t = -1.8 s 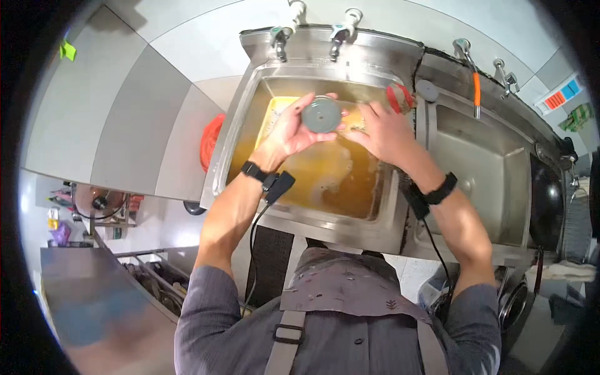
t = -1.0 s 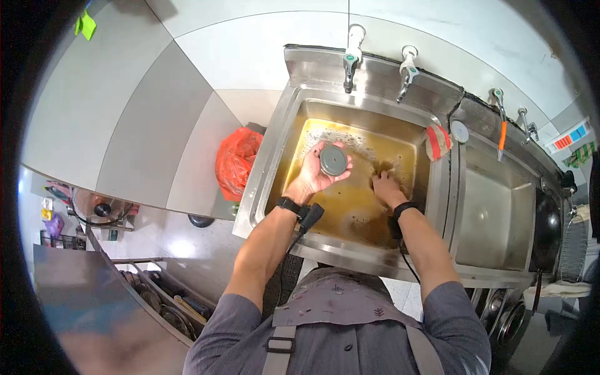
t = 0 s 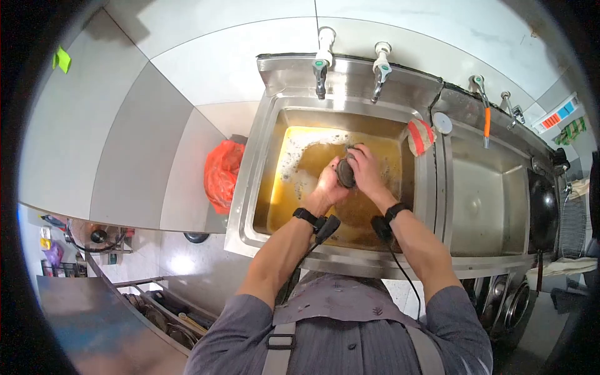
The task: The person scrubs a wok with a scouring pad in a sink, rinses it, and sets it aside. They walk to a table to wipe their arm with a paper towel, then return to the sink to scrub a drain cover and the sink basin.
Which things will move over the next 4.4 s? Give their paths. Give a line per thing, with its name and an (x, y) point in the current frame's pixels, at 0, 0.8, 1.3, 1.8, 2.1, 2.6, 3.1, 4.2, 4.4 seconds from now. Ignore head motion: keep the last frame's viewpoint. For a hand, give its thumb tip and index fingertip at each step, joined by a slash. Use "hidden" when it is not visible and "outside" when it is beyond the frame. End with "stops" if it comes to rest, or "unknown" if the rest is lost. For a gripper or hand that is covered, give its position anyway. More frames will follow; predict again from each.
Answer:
dark grey round drain cover: (345, 173) (336, 175) (327, 172) (326, 172) (332, 173) (333, 175) (334, 177) (330, 165) (325, 167)
dark scouring pad: (352, 153) (374, 149) (333, 161) (360, 187) (339, 168) (338, 175) (362, 190) (373, 181) (346, 174)
left hand: (335, 157)/(351, 156) (325, 157)/(346, 161) (317, 156)/(337, 160) (318, 156)/(332, 160) (329, 160)/(341, 161) (333, 165)/(342, 168) (334, 158)/(346, 166) (320, 157)/(324, 157) (323, 162)/(326, 160)
right hand: (347, 163)/(347, 152) (364, 164)/(367, 153) (331, 178)/(332, 164) (359, 183)/(362, 174) (337, 178)/(336, 165) (342, 166)/(343, 158) (362, 178)/(364, 172) (370, 177)/(375, 168) (345, 179)/(349, 165)

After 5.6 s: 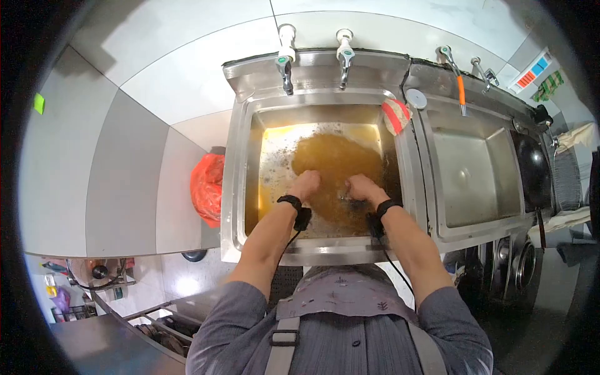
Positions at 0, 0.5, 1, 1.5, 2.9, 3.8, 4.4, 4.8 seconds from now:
dark grey round drain cover: hidden (305, 172) (326, 167) (370, 130) (389, 91) stops
dark grey round drain cover: hidden hidden (522, 127) (522, 127) (522, 127) (520, 126) (497, 145) (389, 187)
dark scouring pad: (348, 192) (357, 185) (399, 147) (407, 142) stops
left hand: (316, 183)/(316, 180) (302, 170)/(302, 168) (323, 170)/(322, 162) (366, 131)/(357, 123) (379, 84)/(370, 84) (372, 174)/(355, 175) (420, 150)/(410, 149) (370, 168)/(391, 165)
right hand: (354, 192)/(353, 183) (362, 187)/(358, 175) (402, 159)/(403, 141) (412, 161)/(423, 133) (506, 171)/(508, 165) (520, 129)/(518, 121) (499, 148)/(492, 140) (399, 194)/(390, 170)

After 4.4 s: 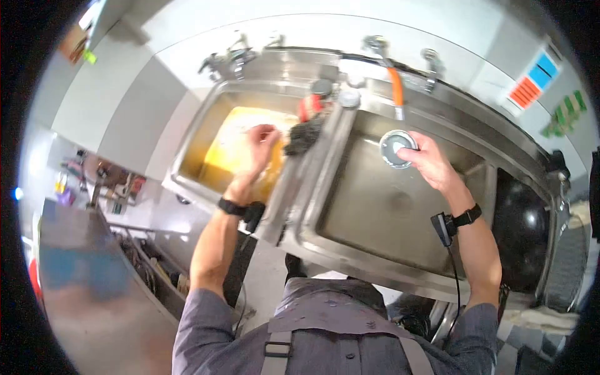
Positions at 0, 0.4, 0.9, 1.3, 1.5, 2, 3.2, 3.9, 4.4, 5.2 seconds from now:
dark grey round drain cover: (397, 149) (232, 155) (221, 141) (209, 134) (212, 134) hidden (232, 142) (238, 137) (244, 145) hidden
dark scouring pad: (303, 137) (303, 137) (296, 144) (250, 141) (269, 143) (230, 135) (279, 143) (287, 140) (256, 138) (252, 136)
left hand: (275, 132)/(274, 132) (222, 136)/(242, 139) (209, 130)/(222, 126) (202, 124)/(212, 121) (207, 123)/(216, 122) (232, 129)/(240, 131) (230, 129)/(238, 133) (236, 124)/(243, 127) (240, 129)/(248, 134) (236, 121)/(246, 129)
right hand: (398, 153)/(393, 141) (231, 161)/(230, 140) (282, 155)/(280, 136) (239, 148)/(243, 132) (258, 147)/(263, 134) (220, 135)/(229, 127) (265, 141)/(276, 140) (273, 141)/(284, 138) (249, 137)/(254, 130) (243, 127)/(253, 123)

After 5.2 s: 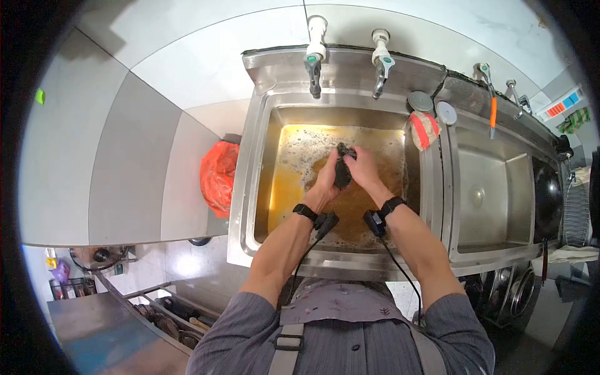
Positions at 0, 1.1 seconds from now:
dark scouring pad: (344, 164) (364, 186)
left hand: (333, 152)/(348, 160) (352, 160)/(352, 152)
right hand: (345, 158)/(351, 150) (367, 188)/(368, 178)

